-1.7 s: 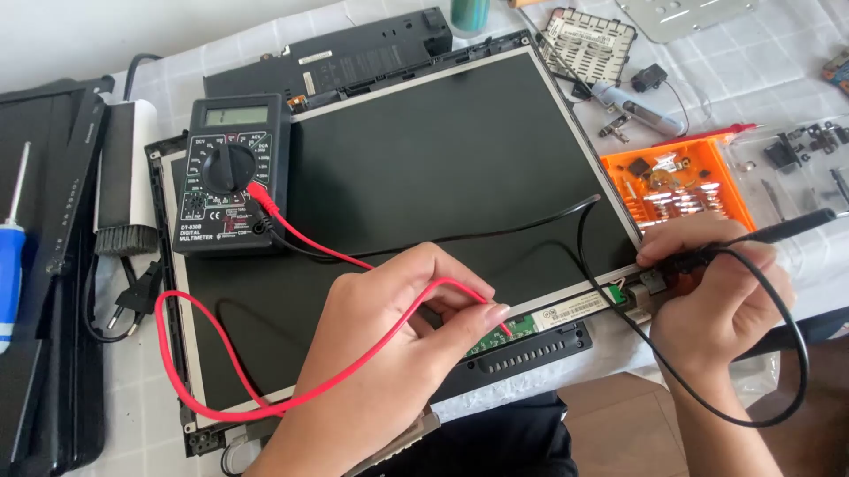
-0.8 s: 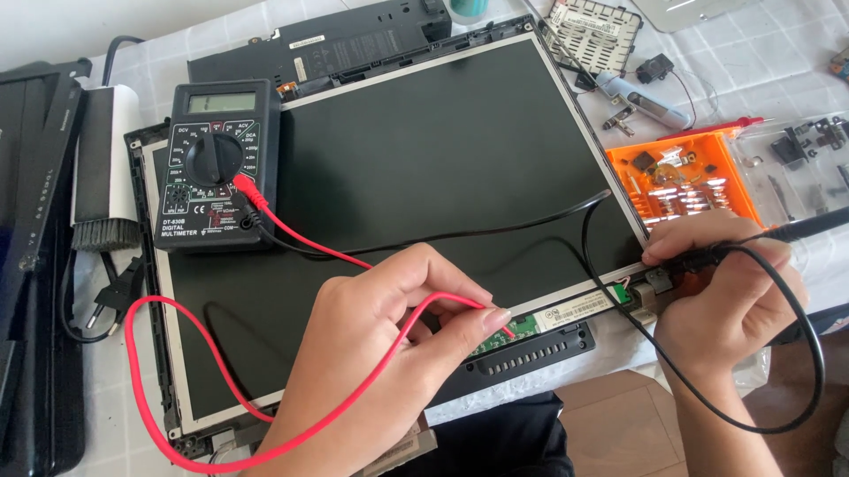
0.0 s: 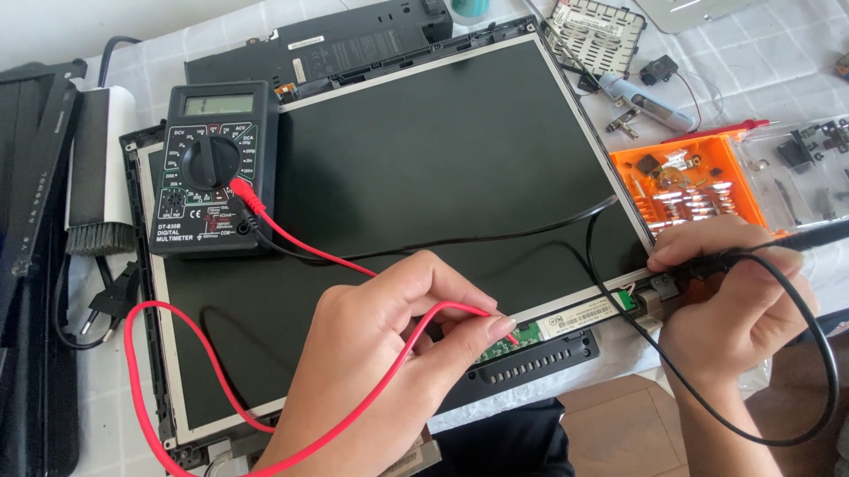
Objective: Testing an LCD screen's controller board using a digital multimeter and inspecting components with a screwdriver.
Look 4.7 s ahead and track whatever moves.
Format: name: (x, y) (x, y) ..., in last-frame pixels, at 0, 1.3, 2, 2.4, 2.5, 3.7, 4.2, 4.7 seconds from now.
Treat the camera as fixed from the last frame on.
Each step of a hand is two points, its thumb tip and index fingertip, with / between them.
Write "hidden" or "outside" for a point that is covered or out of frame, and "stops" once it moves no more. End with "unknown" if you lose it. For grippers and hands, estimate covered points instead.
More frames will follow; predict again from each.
red test lead: (430, 315) (427, 313) (418, 308) (425, 315) (425, 314) (412, 324) (410, 332) (387, 337)
black test probe with lead: (755, 253) (749, 254) (750, 254) (747, 255) (747, 254) (735, 257) stops
left hand: (503, 326)/(487, 326) (496, 322)/(483, 320) (486, 314)/(473, 321) (489, 321)/(477, 324) (487, 320)/(478, 325) (476, 324)/(459, 338) (469, 328)/(452, 342) (455, 330)/(437, 344)

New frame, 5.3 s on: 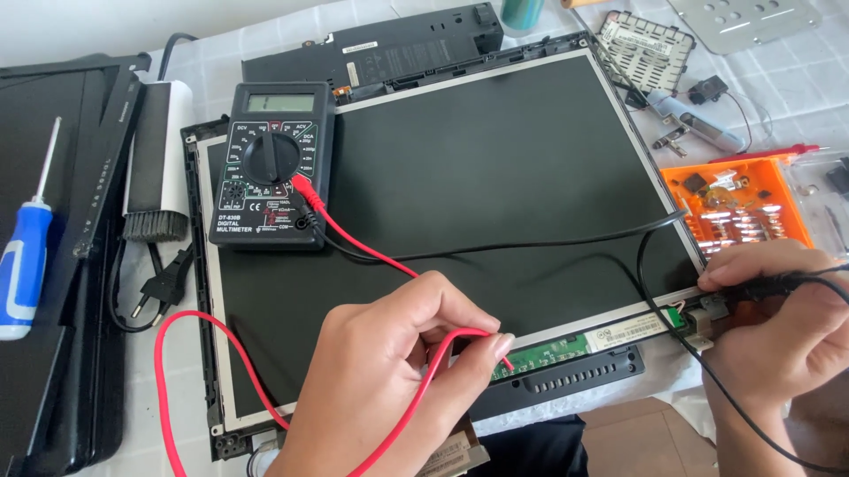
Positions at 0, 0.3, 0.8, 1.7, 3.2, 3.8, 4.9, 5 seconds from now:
black digital multimeter: (272, 164) (272, 164) (272, 164) (272, 164) (272, 164) (272, 164) (282, 159) (299, 165)
red test lead: (442, 347) (430, 347) (427, 352) (431, 352) (445, 344) (444, 346) (269, 231) (267, 218)
black test probe with lead: (781, 282) (780, 283) (777, 284) (777, 283) (785, 281) (785, 282) (797, 275) (792, 275)
left hand: (500, 343)/(485, 351) (491, 346)/(477, 357) (483, 351)/(472, 361) (493, 350)/(479, 361) (517, 343)/(499, 347) (518, 344)/(501, 349) (357, 203)/(251, 215) (326, 216)/(259, 205)
right hand: (824, 277)/(723, 285) (815, 281)/(725, 284) (811, 280)/(722, 283) (810, 277)/(724, 283) (827, 273)/(717, 284) (822, 272)/(723, 287) (788, 278)/(718, 282) (787, 278)/(715, 281)

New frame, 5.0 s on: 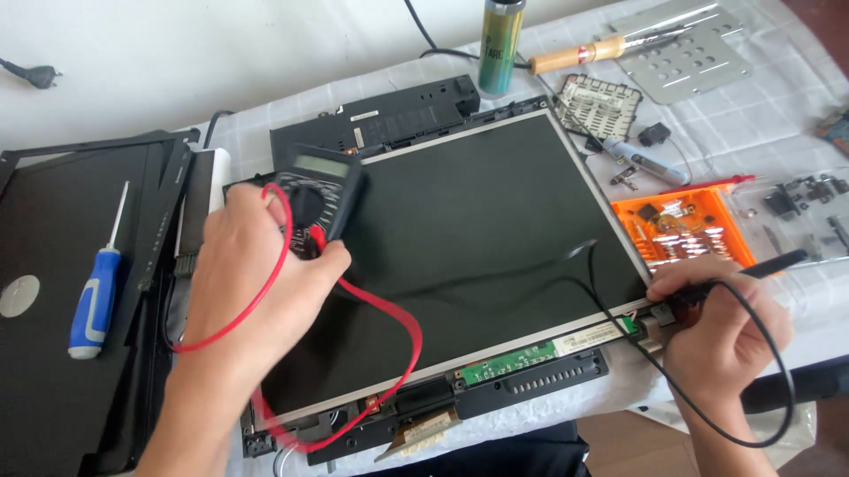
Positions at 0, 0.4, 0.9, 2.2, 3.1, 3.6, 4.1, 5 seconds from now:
black digital multimeter: (310, 209) (433, 273) (451, 305) stops
red test lead: (285, 252) (390, 321) (320, 296) (452, 440) (457, 435) (458, 434) (466, 433) (468, 441)
left hand: (332, 249)/(279, 242) (427, 333)/(416, 272) (385, 267)/(418, 345) (486, 367)/(497, 392) (483, 360)/(506, 375) (480, 356)/(502, 375) (490, 352)/(508, 374) (479, 360)/(508, 379)
right hand: (717, 286)/(661, 292) (725, 280)/(661, 298) (732, 276)/(664, 295) (745, 287)/(667, 295) stops

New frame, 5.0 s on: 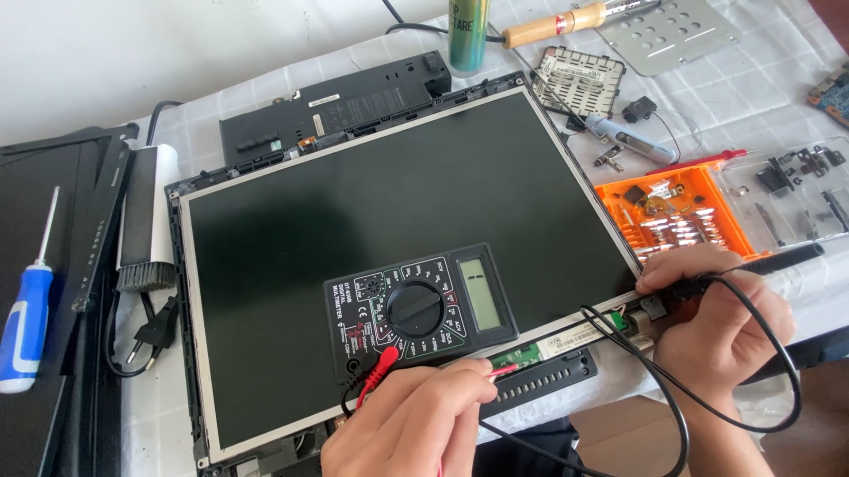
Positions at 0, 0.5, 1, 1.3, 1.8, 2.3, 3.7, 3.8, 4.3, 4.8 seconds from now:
red test lead: (440, 469) (441, 469) (439, 463) (446, 460) (447, 458) (445, 455) (529, 360) stops
left hand: (453, 374)/(484, 394) (460, 370)/(484, 391) (461, 375)/(485, 383) (477, 371)/(494, 371) (463, 365)/(492, 374) (481, 378)/(494, 373) (505, 369)/(513, 396) (490, 384)/(513, 388) (583, 417)/(521, 389) (570, 409)/(521, 395)
right hand: (737, 281)/(659, 291) (727, 268)/(659, 291) (732, 272)/(664, 296) (736, 273)/(661, 295) (739, 275)/(663, 293) (739, 283)/(668, 298) (742, 281)/(672, 299) (742, 278)/(667, 297) (740, 278)/(660, 293) (737, 279)/(676, 302)

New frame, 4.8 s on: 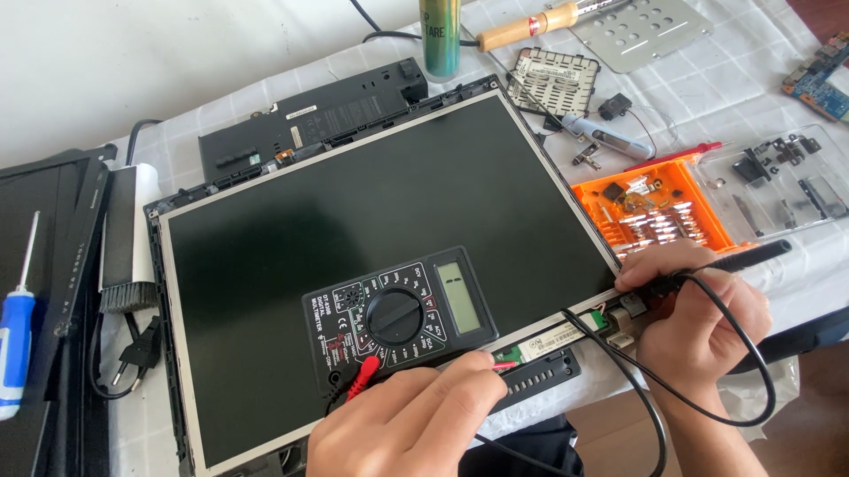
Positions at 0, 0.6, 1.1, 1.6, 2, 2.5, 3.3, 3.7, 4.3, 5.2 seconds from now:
red test lead: (504, 366) (496, 368) (494, 369) (486, 372) stops
left hand: (539, 413)/(498, 399) (510, 392)/(490, 392) (553, 440)/(491, 394) (510, 396)/(485, 391) (502, 393)/(484, 396) (465, 382)/(482, 396) (488, 384)/(482, 397) (493, 385)/(480, 396) (493, 379)/(482, 397) (459, 381)/(473, 398)

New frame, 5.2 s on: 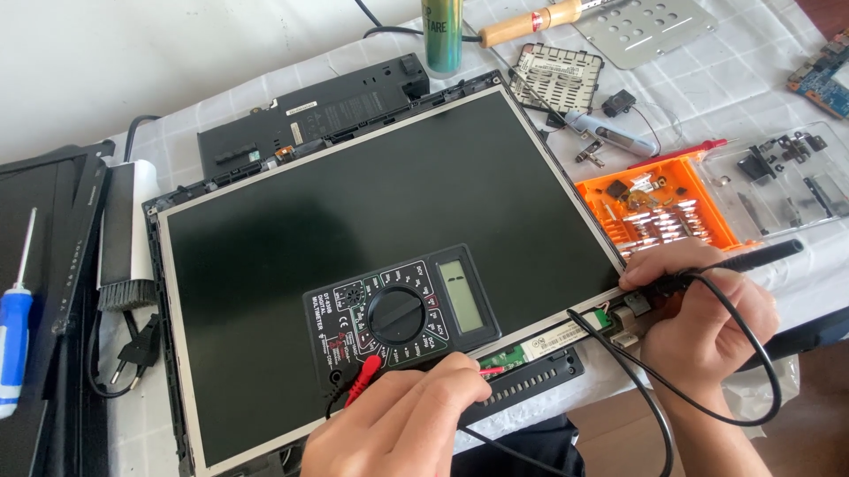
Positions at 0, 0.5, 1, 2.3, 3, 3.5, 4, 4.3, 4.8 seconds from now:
red test lead: (491, 371) (488, 370) (487, 380) (480, 376) (418, 467) (420, 466) (419, 469) stops
left hand: (463, 381)/(477, 397) (457, 383)/(476, 402) (510, 393)/(478, 409) (418, 396)/(465, 405) (429, 379)/(462, 396) (452, 372)/(465, 394) (441, 376)/(463, 402) (428, 377)/(452, 413) (430, 378)/(451, 416)

